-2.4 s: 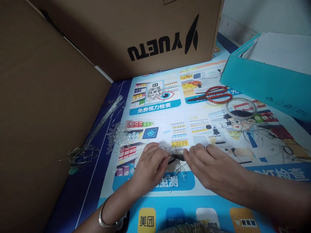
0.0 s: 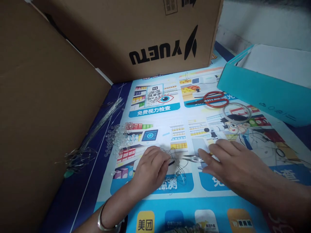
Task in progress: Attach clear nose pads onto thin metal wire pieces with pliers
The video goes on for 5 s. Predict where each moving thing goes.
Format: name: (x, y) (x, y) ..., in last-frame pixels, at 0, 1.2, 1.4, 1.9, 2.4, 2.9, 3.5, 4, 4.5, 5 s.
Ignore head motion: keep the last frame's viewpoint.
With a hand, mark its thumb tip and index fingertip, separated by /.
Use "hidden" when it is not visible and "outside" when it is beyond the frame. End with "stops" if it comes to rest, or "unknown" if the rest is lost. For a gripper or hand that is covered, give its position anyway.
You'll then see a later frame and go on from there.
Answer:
yellow-handled pliers: (196, 159) (214, 146) stops
thin wire assembly with clear pieces: (175, 170) (172, 173) (172, 173) (180, 171) (185, 175) (183, 176) (182, 178) (180, 179) stops
left hand: (167, 161)/(171, 161) (166, 163)/(168, 160) (165, 163)/(169, 160) (171, 161)/(175, 160) (175, 160)/(179, 160) (175, 161)/(181, 158) (175, 161)/(181, 160) (174, 161)/(179, 161) (172, 161)/(176, 163) (171, 161)/(175, 165)
right hand: (206, 167)/(199, 152) (186, 185)/(177, 179) (188, 184)/(180, 177) (195, 175)/(188, 171) (199, 171)/(190, 165) (191, 171)/(190, 166) (195, 166)/(188, 168) (186, 166)/(182, 164) (187, 165)/(180, 163) (187, 167)/(180, 164)

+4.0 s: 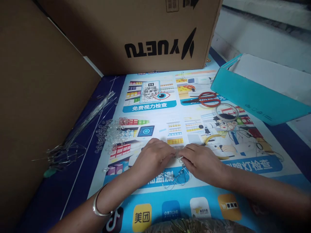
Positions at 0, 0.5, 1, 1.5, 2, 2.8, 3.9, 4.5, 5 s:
left hand: (172, 154)/(176, 155) (170, 154)/(174, 156) (169, 154)/(172, 159) (168, 154)/(173, 157) (166, 155)/(170, 156) (168, 156)/(173, 156) (168, 157)/(173, 156) (166, 159)/(173, 158) (170, 159)/(174, 159)

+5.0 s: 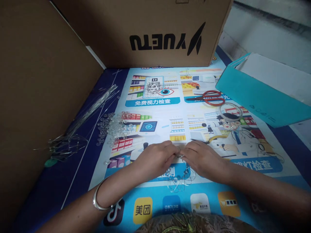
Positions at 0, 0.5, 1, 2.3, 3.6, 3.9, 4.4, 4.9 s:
thin wire assembly with clear pieces: (180, 172) (179, 174) (178, 175) (180, 179) stops
left hand: (173, 155)/(177, 155) (174, 156)/(176, 158) (172, 158)/(175, 158) (174, 163)/(178, 162) (173, 159)/(175, 161) (173, 156)/(172, 161) (175, 159)/(172, 163) (175, 162)/(178, 161)
right hand: (186, 157)/(180, 154) (185, 158)/(182, 159) (185, 160)/(180, 160) (185, 162)/(184, 163) (186, 161)/(184, 163) (185, 162)/(183, 164) (187, 165)/(182, 165) (186, 165)/(183, 165)

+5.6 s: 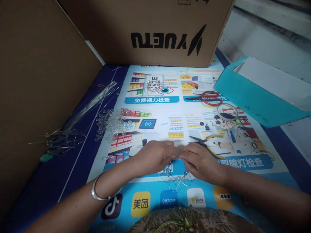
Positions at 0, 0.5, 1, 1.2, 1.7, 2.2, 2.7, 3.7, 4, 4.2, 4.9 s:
yellow-handled pliers: (206, 142) (206, 142) (204, 142) (205, 142) (193, 148) (201, 146) (204, 146) (192, 148) stops
thin wire assembly with clear pieces: (176, 173) (177, 172) (178, 164) (179, 162) (176, 164) (178, 164) stops
left hand: (173, 155)/(177, 159) (173, 154)/(173, 156) (172, 149)/(174, 150) (171, 148)/(174, 149) (169, 148)/(173, 148) (173, 148)/(173, 149) (174, 149)/(175, 152) (170, 148)/(175, 151) (171, 148)/(175, 152) (171, 150)/(176, 153) (172, 152)/(176, 152)
right hand: (186, 160)/(179, 158) (185, 160)/(179, 158) (210, 150)/(203, 137) (211, 148)/(205, 139) (194, 156)/(195, 147) (203, 154)/(198, 139) (209, 149)/(204, 144) (196, 151)/(195, 148) (196, 151)/(195, 149) stops

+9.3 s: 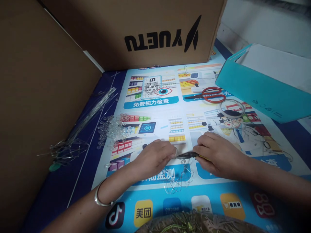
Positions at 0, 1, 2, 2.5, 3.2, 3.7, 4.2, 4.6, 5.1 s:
yellow-handled pliers: (193, 154) (192, 155) (204, 132) stops
thin wire assembly with clear pieces: (178, 174) (179, 173) (177, 155) stops
left hand: (173, 156)/(174, 157) (173, 157)/(180, 156) (168, 147)/(169, 146) (170, 150)/(175, 149) (174, 150)/(176, 153) (150, 145)/(152, 150) (154, 146)/(157, 143) (165, 145)/(165, 148) (165, 145)/(166, 151)
right hand: (198, 158)/(197, 155) (196, 158)/(195, 156) (201, 153)/(197, 151) (196, 160)/(195, 161) (196, 160)/(196, 161) (196, 159)/(196, 161) (196, 157)/(194, 159) (186, 144)/(183, 139) (182, 142)/(181, 145)

